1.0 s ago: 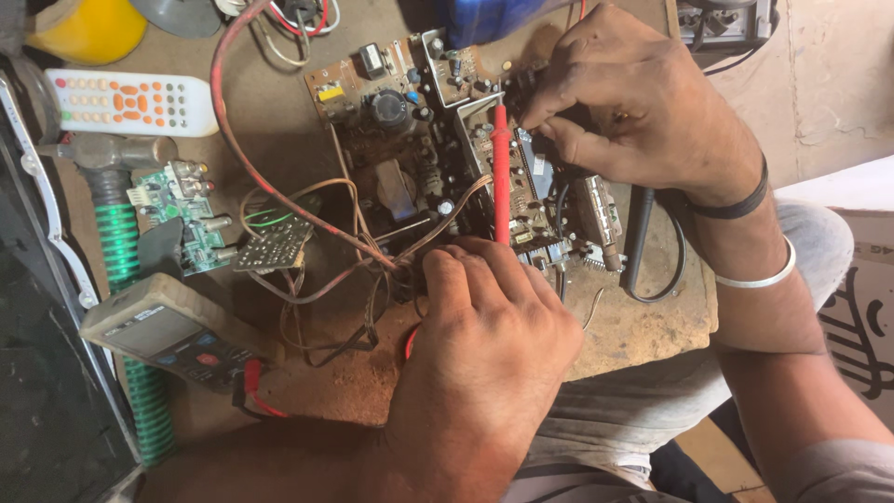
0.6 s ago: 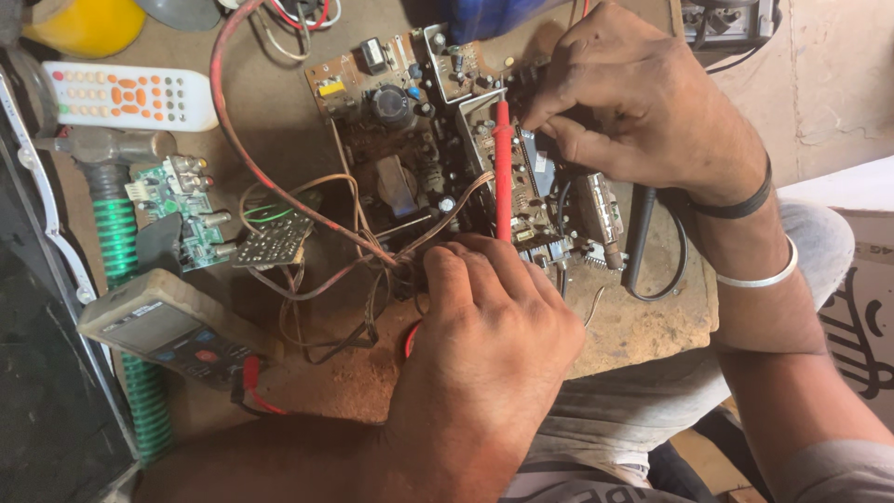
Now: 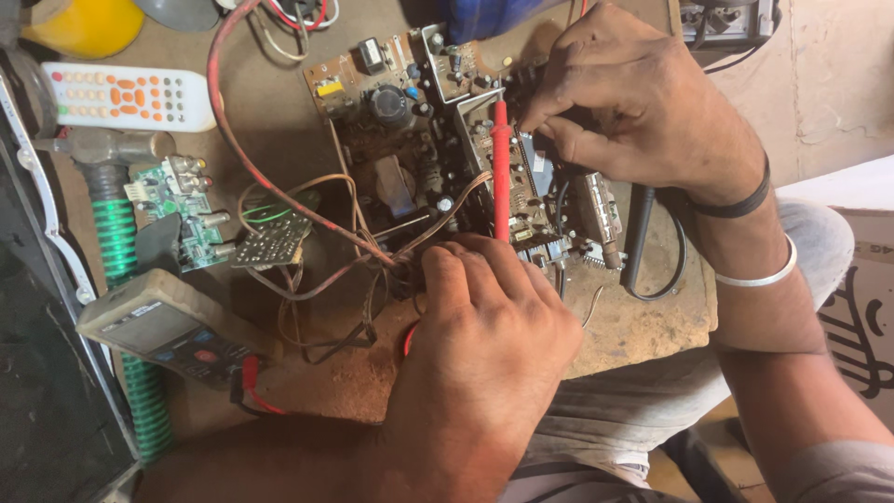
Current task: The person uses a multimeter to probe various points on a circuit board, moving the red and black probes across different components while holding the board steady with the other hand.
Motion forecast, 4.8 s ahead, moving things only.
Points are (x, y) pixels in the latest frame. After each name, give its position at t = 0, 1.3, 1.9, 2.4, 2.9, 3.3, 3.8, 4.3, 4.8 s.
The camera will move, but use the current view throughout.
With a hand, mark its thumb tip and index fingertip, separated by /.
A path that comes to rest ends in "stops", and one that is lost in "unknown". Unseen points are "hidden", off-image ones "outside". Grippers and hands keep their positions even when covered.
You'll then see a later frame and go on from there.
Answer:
red multimeter probe: (501, 170) (502, 167) (498, 165) (497, 164) (488, 175) (473, 185) (503, 165) stops
left hand: (501, 296)/(469, 255) (502, 294)/(472, 249) (496, 294)/(467, 249) (497, 300)/(465, 258) (486, 298)/(459, 273) (478, 297)/(451, 277) (501, 290)/(473, 256) stops
right hand: (543, 137)/(534, 127) (538, 126)/(531, 111) (532, 115)/(524, 99) (528, 128)/(523, 112) (526, 134)/(519, 121) (520, 138)/(505, 129) (550, 129)/(539, 112) (547, 113)/(534, 96) (543, 118)/(522, 62)

